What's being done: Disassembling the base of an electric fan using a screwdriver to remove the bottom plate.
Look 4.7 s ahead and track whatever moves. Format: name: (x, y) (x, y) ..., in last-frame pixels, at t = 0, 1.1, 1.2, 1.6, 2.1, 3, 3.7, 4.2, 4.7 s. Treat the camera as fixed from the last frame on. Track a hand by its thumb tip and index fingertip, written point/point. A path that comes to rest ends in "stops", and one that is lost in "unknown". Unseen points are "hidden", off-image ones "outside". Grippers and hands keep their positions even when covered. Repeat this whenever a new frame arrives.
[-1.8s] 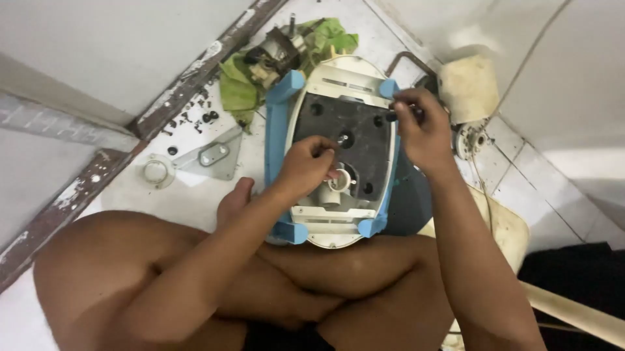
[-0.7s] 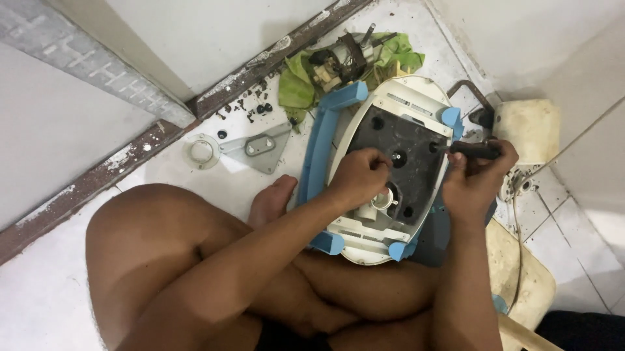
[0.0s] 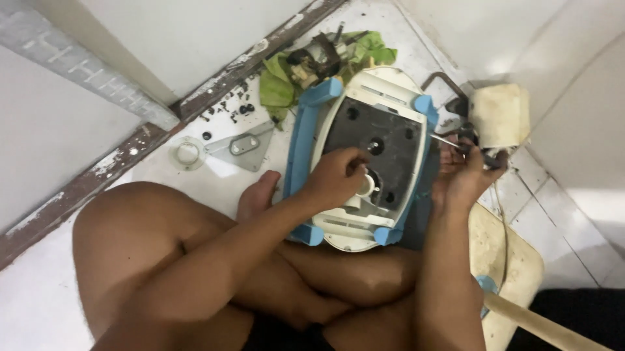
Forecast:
white oval fan base housing: (371, 156) (357, 152) (358, 154) (363, 161) (357, 160) stops
blue plastic side trim: (301, 156) (301, 156) (301, 156) (301, 156) (301, 156) (292, 160) (295, 139) (283, 137) (294, 146)
blue plastic side trim: (426, 175) (432, 180) (435, 184) (430, 184) (427, 184) (429, 184) (434, 190) (428, 185) (430, 185)
black-handled screwdriver: (469, 151) (432, 204) (435, 208) (428, 192) (425, 203) (419, 223) stops
left hand: (361, 169)/(365, 161) (324, 173)/(302, 144) (324, 175)/(303, 145) (331, 183)/(312, 150) (319, 181)/(302, 149) (298, 171)/(288, 165) (309, 135)/(303, 114) (299, 128)/(299, 104) (310, 134)/(308, 94)
right hand: (476, 147)/(503, 149) (428, 172)/(433, 173) (428, 174)/(433, 173) (420, 171)/(422, 166) (389, 180)/(398, 176) (391, 185)/(393, 184) stops

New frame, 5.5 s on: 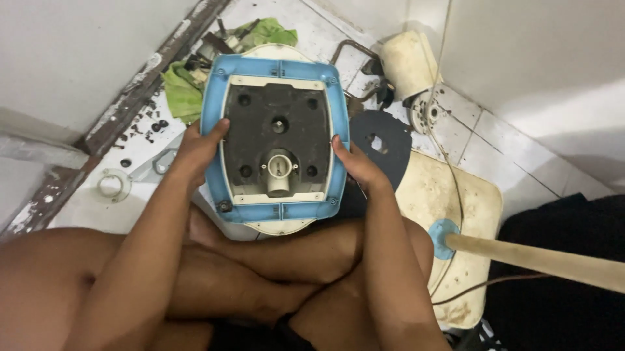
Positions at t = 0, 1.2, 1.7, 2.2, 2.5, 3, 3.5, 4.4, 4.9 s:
dark gray oval bottom plate: (371, 164) (447, 120) (336, 157) (279, 145) (271, 148) (271, 144) (267, 140) (280, 144) (275, 139)
black-handled screwdriver: hidden (525, 137) (398, 110) (328, 96) hidden hidden hidden (356, 127) (350, 129)
left hand: (228, 119)/(223, 126) (226, 124)/(219, 119) (229, 122)/(214, 120) (220, 120)/(213, 120) (219, 119)/(217, 121) (219, 120)/(215, 119) (230, 121)/(219, 123) (236, 128)/(215, 121) (176, 126)/(167, 118)
right hand: (334, 136)/(335, 146) (507, 128)/(518, 121) (382, 110)/(387, 107) (313, 94)/(329, 86) (298, 107)/(310, 87) (265, 123)/(269, 104) (293, 112)/(295, 94) (324, 127)/(348, 92) (312, 140)/(347, 96)

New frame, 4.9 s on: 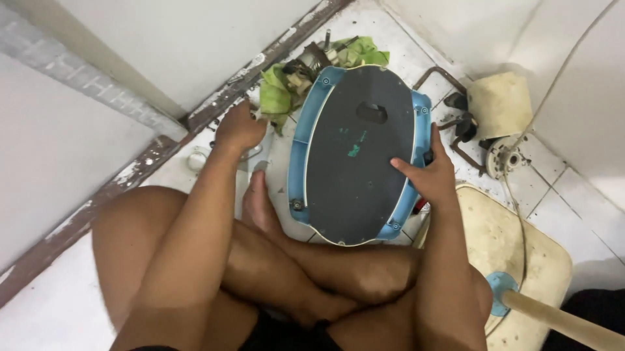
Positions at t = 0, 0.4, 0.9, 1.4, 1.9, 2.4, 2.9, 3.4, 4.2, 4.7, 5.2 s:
white oval fan base housing: (358, 154) (359, 155) (362, 154) (360, 154) (353, 152) (344, 152) (346, 152) stops
triangular metal mounting bracket: (252, 151) (249, 143) (357, 107) (370, 116) (362, 111) stops
black-handled screwdriver: (428, 158) (426, 156) (427, 156) (424, 156) (421, 156) (413, 157) (416, 161) (419, 172) (412, 182) stops
small black rubber foot: (210, 145) (210, 145) (210, 145) (210, 145) (210, 145) (228, 135) (252, 121) (290, 194) (294, 191) (296, 194) (293, 197)
left hand: (262, 120)/(254, 111) (237, 138)/(233, 139) (349, 93)/(348, 94) (367, 98)/(358, 102) (368, 160)/(372, 127) (206, 150)/(206, 148) (262, 131)/(263, 130) (292, 196)/(297, 192) (292, 190)/(300, 187) (295, 193)/(302, 192) (303, 199)/(301, 194)
right hand: (387, 160)/(431, 124) (387, 157)/(432, 120) (385, 156)/(430, 119) (383, 159)/(428, 121) (381, 157)/(426, 120) (377, 158)/(418, 122) (379, 157)/(423, 124) (387, 166)/(420, 140) (388, 175)/(413, 153) stops

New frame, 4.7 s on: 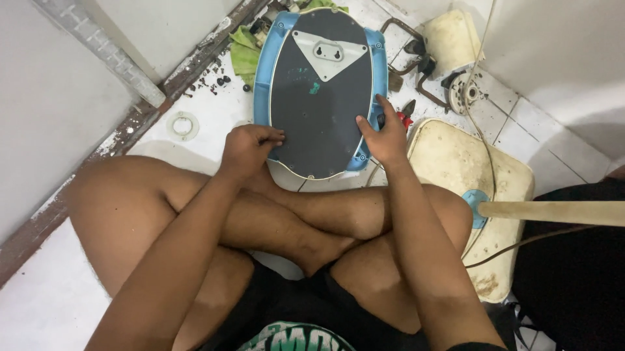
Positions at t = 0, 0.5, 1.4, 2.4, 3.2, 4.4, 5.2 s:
white oval fan base housing: (320, 94) (321, 94) (304, 93) stops
black-handled screwdriver: (381, 121) (379, 122) (300, 123) (278, 135) (260, 134) (267, 134) (268, 132)
right hand: (358, 119)/(378, 96) (359, 120)/(378, 98) (303, 112)/(304, 101) (265, 141)/(266, 136) (258, 146)/(243, 118) (268, 137)/(261, 125) (253, 149)/(258, 114)

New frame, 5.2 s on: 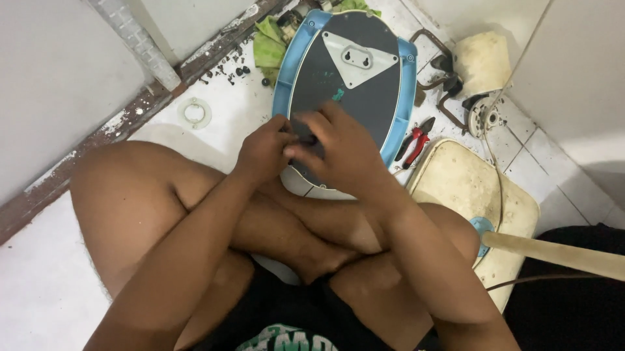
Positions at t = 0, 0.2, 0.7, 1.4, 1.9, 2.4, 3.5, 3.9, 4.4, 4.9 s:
white oval fan base housing: (345, 99) (345, 99) (345, 99) (345, 99) (345, 99) (345, 99) (345, 99) (345, 99) (360, 94) (364, 101)
dark gray oval bottom plate: (345, 99) (345, 99) (345, 99) (345, 99) (345, 99) (345, 99) (345, 99) (345, 99) (360, 94) (364, 101)
black-handled screwdriver: (305, 138) (300, 143) (303, 143) (305, 137) (309, 137) (391, 135) (360, 128) (415, 156) (413, 147) (417, 143)
small black rubber foot: (239, 71) (239, 71) (239, 71) (239, 71) (239, 71) hidden (341, 93) (312, 91) (307, 95) (328, 123)
left hand: (295, 150)/(294, 148) (298, 149)/(295, 146) (298, 152)/(297, 146) (295, 150)/(296, 148) (296, 154)/(297, 146) (279, 79)/(275, 65) (331, 105)/(340, 96) (316, 94)/(319, 86) (312, 96)/(315, 88) (332, 124)/(330, 116)
right hand: (288, 154)/(297, 119) (310, 147)/(295, 132) (304, 148)/(299, 142) (299, 140)/(308, 130) (300, 143)/(306, 116) (396, 128)/(427, 120) (365, 124)/(391, 102) (437, 129)/(431, 130) (399, 132)/(411, 136) (405, 135)/(405, 138)

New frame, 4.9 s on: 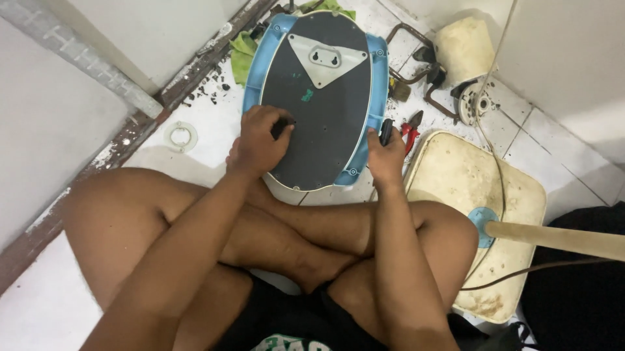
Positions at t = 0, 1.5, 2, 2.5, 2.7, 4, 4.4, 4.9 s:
black-handled screwdriver: (385, 137) (378, 138) (386, 139) (354, 142) (356, 143) (343, 154) (330, 145) (342, 156)
small black rubber foot: (280, 127) (336, 162) (329, 163) (328, 164) (327, 164) (326, 163) (322, 163) (322, 165)
left hand: (292, 126)/(289, 119) (332, 165)/(332, 162) (329, 168)/(330, 163) (329, 172)/(329, 164) (329, 172)/(328, 163) (330, 169)/(329, 163) stops
right hand: (371, 130)/(372, 132) (360, 132)/(373, 123) (378, 144)/(390, 120) (344, 141)/(358, 130) (345, 142)/(360, 133) (335, 158)/(331, 141) (334, 160)/(326, 129) (324, 156)/(344, 147)

